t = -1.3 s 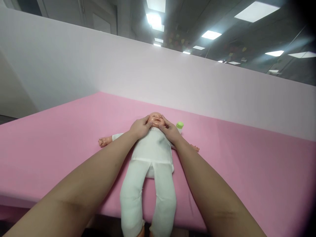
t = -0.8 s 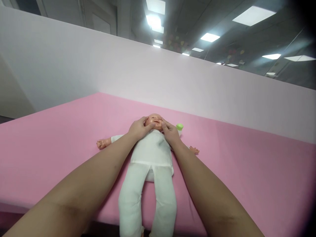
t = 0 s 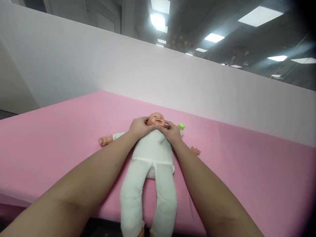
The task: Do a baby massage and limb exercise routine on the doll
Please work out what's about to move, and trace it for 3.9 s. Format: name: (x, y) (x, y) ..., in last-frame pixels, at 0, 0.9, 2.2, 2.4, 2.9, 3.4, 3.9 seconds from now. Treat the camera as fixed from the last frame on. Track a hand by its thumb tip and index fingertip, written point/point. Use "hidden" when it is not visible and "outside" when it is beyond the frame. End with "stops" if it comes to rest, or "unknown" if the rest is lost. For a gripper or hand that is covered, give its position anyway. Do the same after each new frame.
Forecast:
left hand: (158, 126)/(154, 121) (153, 119)/(153, 120) (150, 118)/(151, 121) (152, 118)/(152, 121) (158, 124)/(152, 123) (158, 124)/(153, 122) (151, 119)/(153, 121)
right hand: (158, 127)/(163, 121) (165, 121)/(161, 124) (163, 123)/(160, 121) (164, 123)/(161, 124) (158, 126)/(160, 123) (160, 126)/(160, 123) (167, 122)/(162, 124)

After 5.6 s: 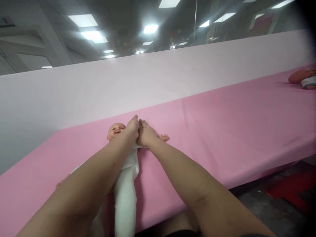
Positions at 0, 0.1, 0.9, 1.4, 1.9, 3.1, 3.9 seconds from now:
left hand: (146, 115)/(147, 120) (144, 114)/(145, 119) (105, 138)/(116, 134) (89, 142)/(109, 139) (98, 142)/(108, 140) (92, 147)/(103, 140) (92, 148)/(103, 140)
right hand: (136, 138)/(136, 121) (137, 138)/(136, 122) (97, 170)/(91, 152) (92, 191)/(90, 166) (94, 181)/(95, 154) (96, 185)/(86, 169) (93, 191)/(87, 167)

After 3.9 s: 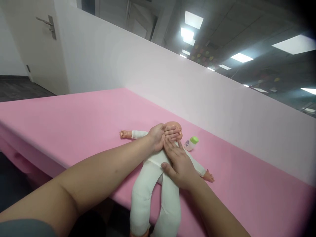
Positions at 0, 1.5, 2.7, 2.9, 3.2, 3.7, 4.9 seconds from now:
baby doll in white outfit: (160, 163) (160, 163) (160, 163) (162, 164) (162, 162) (163, 154) (166, 160)
left hand: (168, 127)/(176, 127) (175, 130)/(183, 135) (178, 132)/(177, 136) (171, 140)/(165, 142) (168, 140)/(165, 142) (168, 137)/(165, 138) (174, 143)/(176, 146)
right hand: (161, 163)/(163, 140) (159, 161)/(167, 138) (177, 149)/(174, 142) (179, 149)/(176, 150) (176, 152)/(174, 144) (180, 146)/(179, 141) (187, 145)/(182, 146)

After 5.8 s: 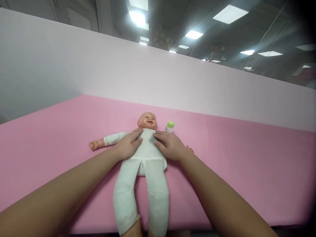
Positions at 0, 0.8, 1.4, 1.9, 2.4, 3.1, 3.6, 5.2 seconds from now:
left hand: (143, 137)/(142, 129) (140, 138)/(143, 130) (151, 154)/(156, 146) (144, 139)/(143, 130) (141, 137)/(143, 130) (150, 159)/(155, 155) (144, 141)/(142, 129) (118, 134)/(110, 123)
right hand: (155, 143)/(150, 138) (155, 140)/(153, 132) (153, 139)/(151, 133) (152, 145)/(147, 143) (145, 150)/(142, 139) (154, 138)/(153, 136) (154, 140)/(152, 135) (181, 149)/(183, 142)

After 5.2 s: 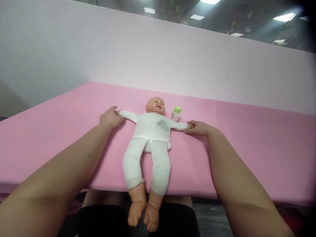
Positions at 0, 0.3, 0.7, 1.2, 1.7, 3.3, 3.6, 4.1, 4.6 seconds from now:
left hand: (124, 118)/(116, 107) (121, 119)/(117, 108) (117, 114)/(112, 106) (116, 113)/(114, 110) (117, 112)/(115, 111) unknown
right hand: (184, 132)/(186, 126) (183, 132)/(185, 123) (188, 127)/(191, 120) (195, 122)/(191, 121) (195, 126)/(197, 123) (194, 121)/(192, 123) (194, 125)/(192, 122) stops

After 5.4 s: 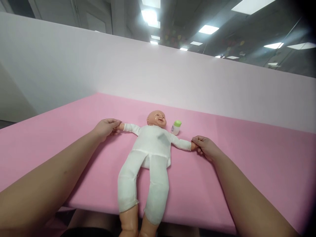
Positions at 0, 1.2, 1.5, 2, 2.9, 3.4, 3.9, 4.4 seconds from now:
right hand: (192, 138)/(194, 143) (192, 143)/(193, 143) (192, 138)/(196, 144) (194, 138)/(192, 140) (192, 144)/(193, 141) (193, 136)/(191, 140) (194, 137)/(191, 138) (194, 142)/(192, 136)

